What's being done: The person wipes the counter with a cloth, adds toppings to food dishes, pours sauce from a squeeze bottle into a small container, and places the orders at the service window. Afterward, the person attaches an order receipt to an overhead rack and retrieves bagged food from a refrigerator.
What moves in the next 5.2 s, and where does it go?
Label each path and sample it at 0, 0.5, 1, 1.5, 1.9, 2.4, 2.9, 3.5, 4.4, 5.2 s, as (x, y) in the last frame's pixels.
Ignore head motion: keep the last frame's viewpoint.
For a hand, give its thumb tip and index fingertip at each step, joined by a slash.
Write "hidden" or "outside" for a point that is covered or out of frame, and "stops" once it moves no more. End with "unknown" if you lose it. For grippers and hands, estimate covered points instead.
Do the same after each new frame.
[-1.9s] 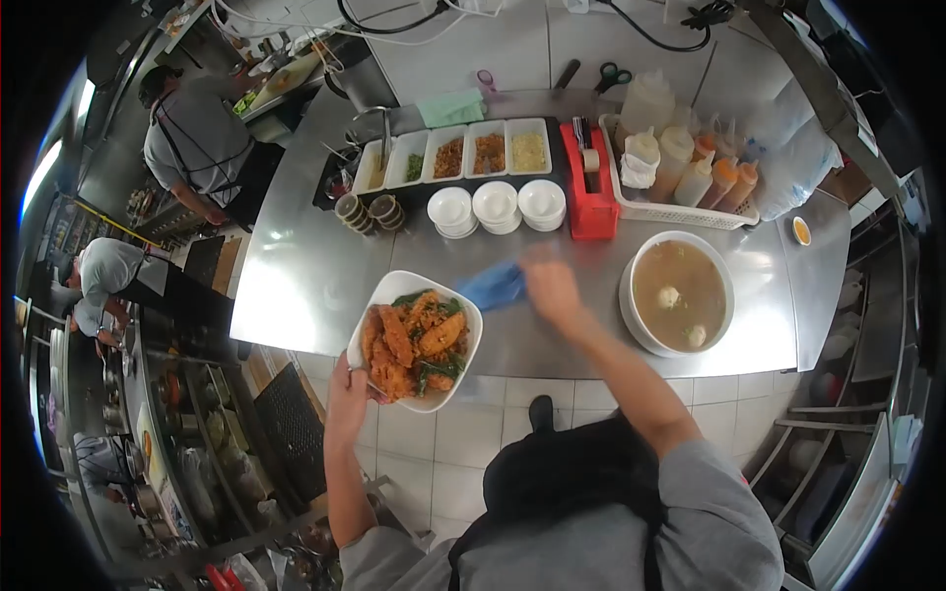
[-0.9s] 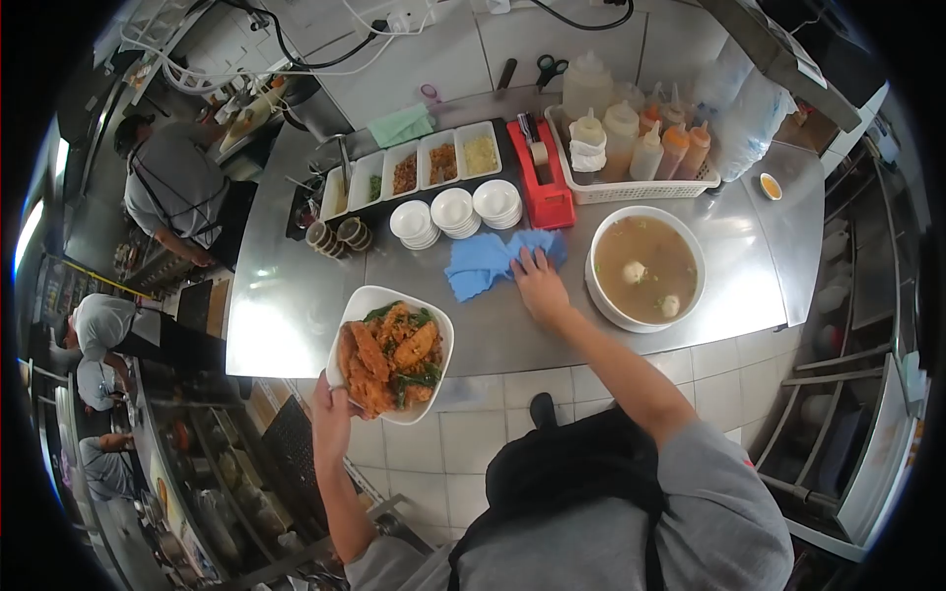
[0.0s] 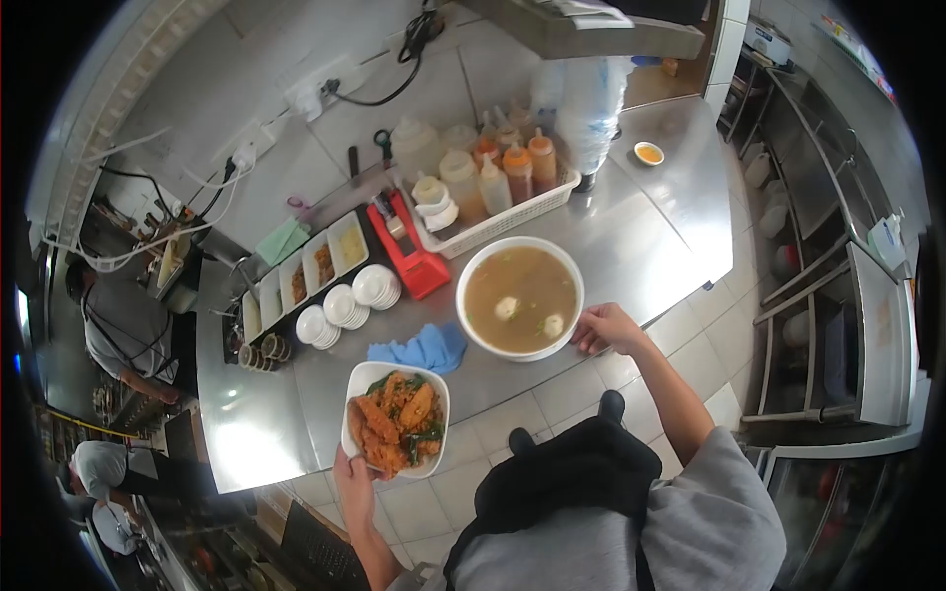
white square dish of fried food: (396, 420) (575, 336) (701, 154) (674, 125) stops
large white bowl of soup: (520, 298) (520, 298) (520, 298) (520, 298) (520, 298) (520, 299) (534, 293) (656, 227) (704, 171) (703, 161)
left hand: (357, 454)/(358, 435) (520, 373)/(516, 354) (694, 164)/(684, 164) (677, 136)/(664, 137) (723, 176)/(710, 156) (457, 332)/(448, 323) (477, 311)/(468, 301) (612, 223)/(603, 217) (686, 171)/(672, 174) (668, 207)/(658, 206)
right hand: (578, 316)/(577, 330) (691, 257)/(687, 267) (766, 323)/(758, 329) (778, 339)/(771, 345) (709, 230)/(698, 223) (564, 232)/(554, 228) (577, 236)/(576, 223) (698, 189)/(694, 182) (719, 138)/(708, 136) (767, 89)/(763, 92)

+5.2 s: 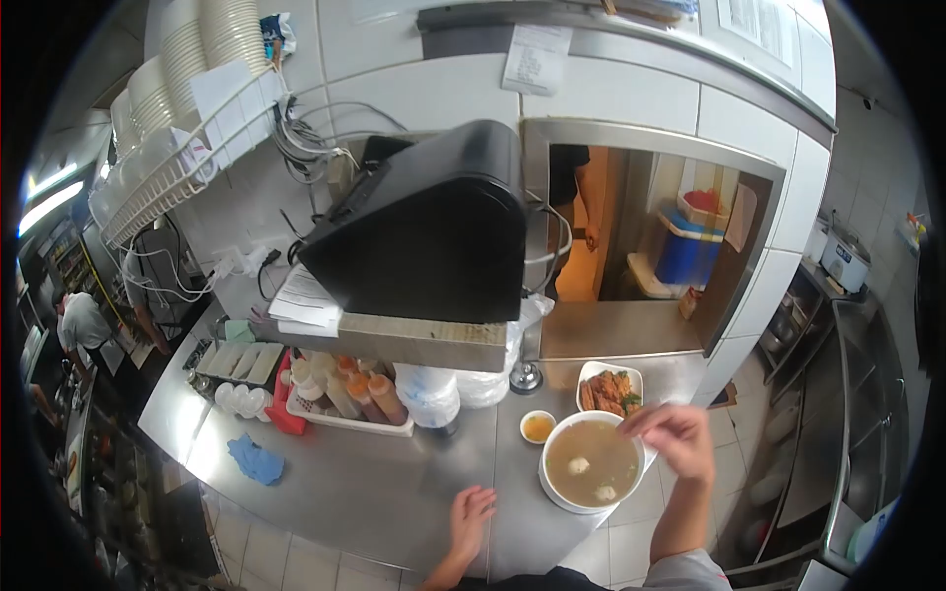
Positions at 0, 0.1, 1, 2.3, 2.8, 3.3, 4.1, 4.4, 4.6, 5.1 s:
white paper order receipt: (535, 61) (535, 61) (535, 61) (300, 484) (311, 488) (313, 487) (578, 384) (572, 90) (541, 72) (542, 67)
left hand: (477, 497)/(477, 489) (428, 506)/(436, 505) (259, 518)/(281, 533) (285, 506)/(280, 495) (318, 521)/(306, 501) (321, 522)/(308, 501) (308, 517)/(289, 495) (312, 505)/(287, 483) (320, 510)/(293, 489) (321, 504)/(303, 480)
right hand: (644, 435)/(635, 436) (574, 468)/(564, 469) (522, 284)/(540, 328) (317, 496)/(312, 487) (324, 518)/(318, 511) (324, 515)/(322, 510) (589, 421)/(588, 383) (583, 104)/(572, 70) (546, 75)/(546, 49) (539, 66)/(540, 42)

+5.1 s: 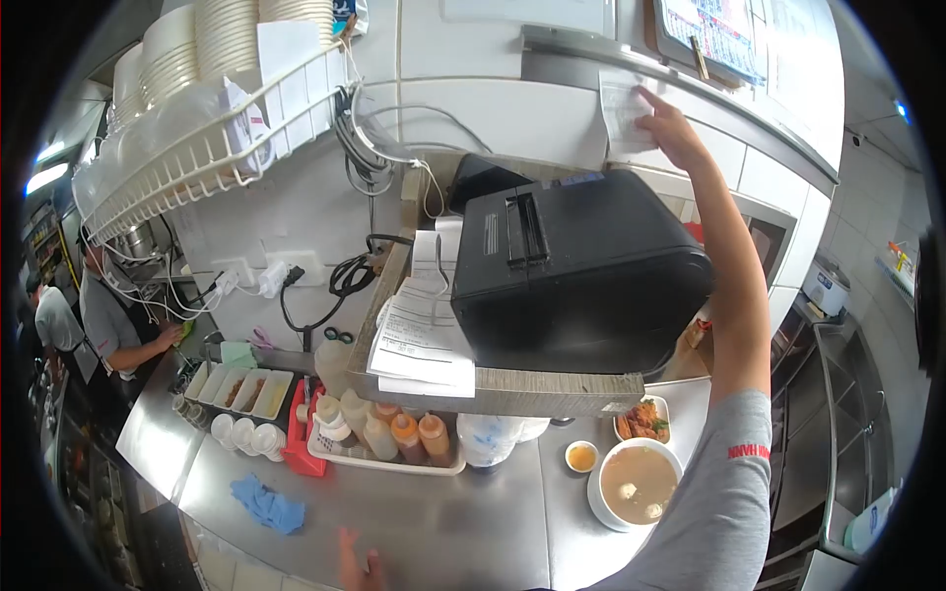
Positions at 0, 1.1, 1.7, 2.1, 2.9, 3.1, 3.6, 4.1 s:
blue cleaning cloth: (269, 504) (269, 504) (268, 498) (274, 483) (185, 475) (154, 441) (140, 458) (210, 490)
left hand: (377, 560)/(350, 535) (360, 567)/(337, 544) (274, 498)/(260, 484) (286, 492)/(275, 470) (191, 465)/(185, 450) (157, 430)/(152, 420) (144, 449)/(135, 442) (149, 439)/(163, 436)
right hand: (636, 115)/(633, 89) (700, 78)/(700, 68) unknown

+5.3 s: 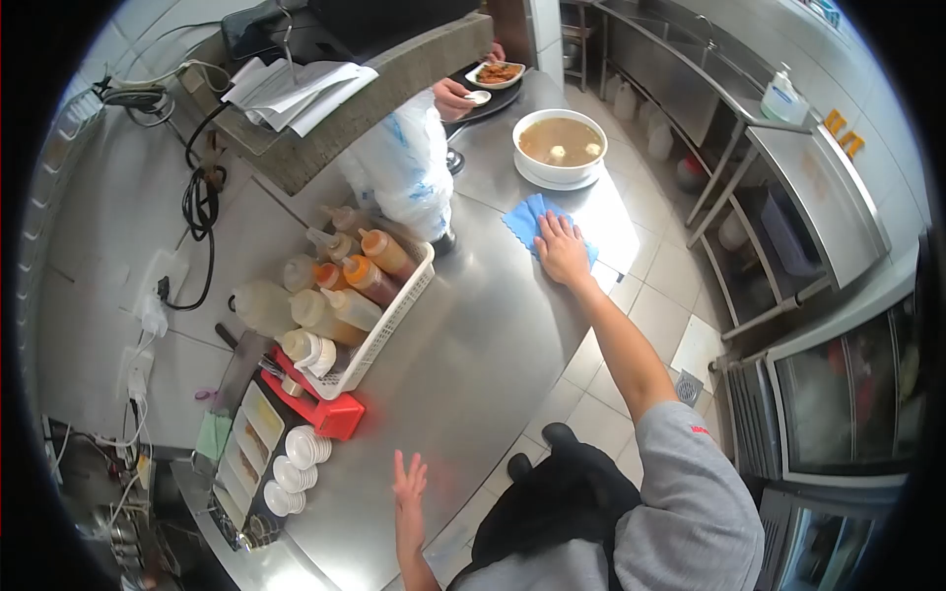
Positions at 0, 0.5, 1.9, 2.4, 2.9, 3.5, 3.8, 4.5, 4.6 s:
blue cleaning cloth: (547, 233) (603, 237) (325, 426) (489, 430) (375, 361) (591, 431) (578, 406) (446, 402) (438, 392)
left hand: (393, 480)/(397, 451) (461, 496)/(455, 466) (292, 396)/(277, 388) (497, 440)/(503, 430) (337, 384)/(334, 364) (568, 449)/(579, 440) (536, 418)/(543, 394) (465, 463)/(467, 451) (436, 440)/(429, 423)
right hand: (536, 239)/(542, 216) (583, 253)/(589, 229) (350, 310)/(333, 300) (529, 404)/(526, 405) (454, 214)/(446, 204) (627, 352)/(623, 356) (675, 293)/(668, 292) (571, 341)/(564, 339) (534, 315)/(526, 305)

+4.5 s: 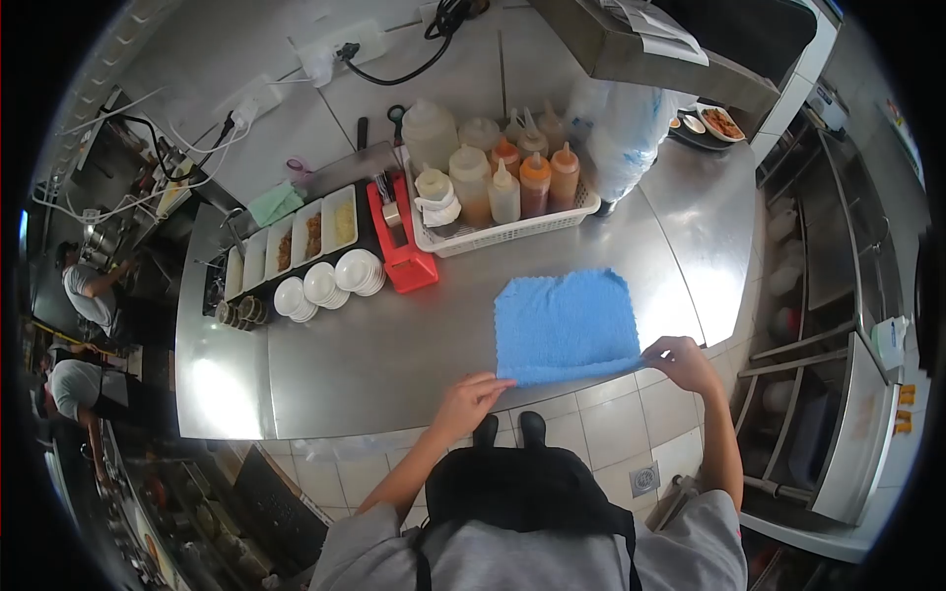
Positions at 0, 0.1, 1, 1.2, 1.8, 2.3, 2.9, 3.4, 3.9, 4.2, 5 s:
blue cleaning cloth: (566, 327) (567, 315) (538, 269) (532, 260) hidden hidden hidden (542, 264) stops
glass refrigerator door: (797, 543) (797, 543) (797, 543) (797, 543) (797, 543) hidden hidden hidden hidden hidden (855, 519)
left hand: (501, 388)/(510, 380) (495, 351)/(502, 333) (447, 407)/(441, 377) (474, 420)/(480, 397) (609, 560)/(600, 557) outside outside (707, 586)/(721, 551) (725, 553)/(738, 514) (721, 546)/(736, 510) (748, 530)/(751, 524)
right hand: (650, 360)/(647, 354) (642, 318)/(643, 307) (538, 284)/(532, 263) (538, 293)/(538, 278) outside unknown

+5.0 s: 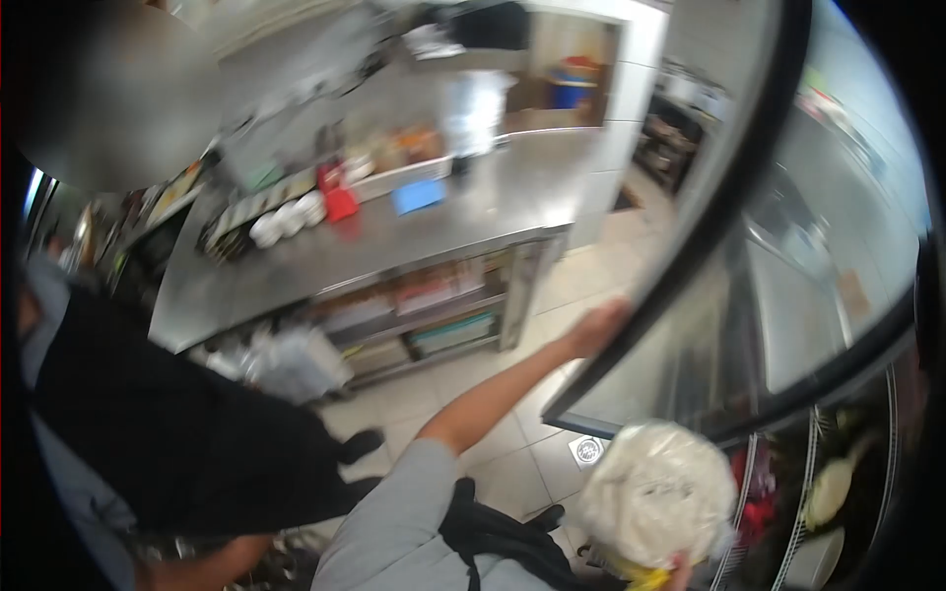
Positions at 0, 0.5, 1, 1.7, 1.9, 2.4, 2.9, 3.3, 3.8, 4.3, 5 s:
blue cleaning cloth: (418, 195) (418, 195) (418, 195) (430, 190) (433, 185) (436, 186) (436, 186) (435, 190) (240, 283) (253, 261) (263, 287)
glass refrigerator door: (769, 266) (698, 416) hidden hidden hidden hidden hidden hidden hidden hidden hidden
clear bag of white food: (659, 492) (455, 378) (363, 250) (353, 247) (354, 250) (353, 244) (271, 273) (266, 282) (266, 286) (262, 289) (272, 288)
yellow plastic bag of food: (636, 572) (490, 468) (386, 297) (389, 298) (389, 298) (389, 298) (356, 249) (335, 243) stops
left hand: (617, 302)/(630, 313) (615, 424)/(632, 394) (462, 239)/(466, 207) (309, 269)/(290, 280) (314, 270)/(302, 282) (310, 262)/(307, 273) (224, 275)/(229, 282) (223, 289)/(227, 292) (230, 312)/(235, 310) (227, 308)/(231, 307) (230, 299)/(235, 299)
right hand: (681, 548)/(671, 542) (501, 428)/(498, 421) (396, 274)/(393, 274) (414, 191)/(421, 188) (414, 186)/(418, 178) (390, 217)/(390, 214) (385, 218)/(388, 207) (427, 192)/(435, 186) (232, 296)/(228, 285) (251, 270)/(248, 265) (270, 302)/(257, 295)

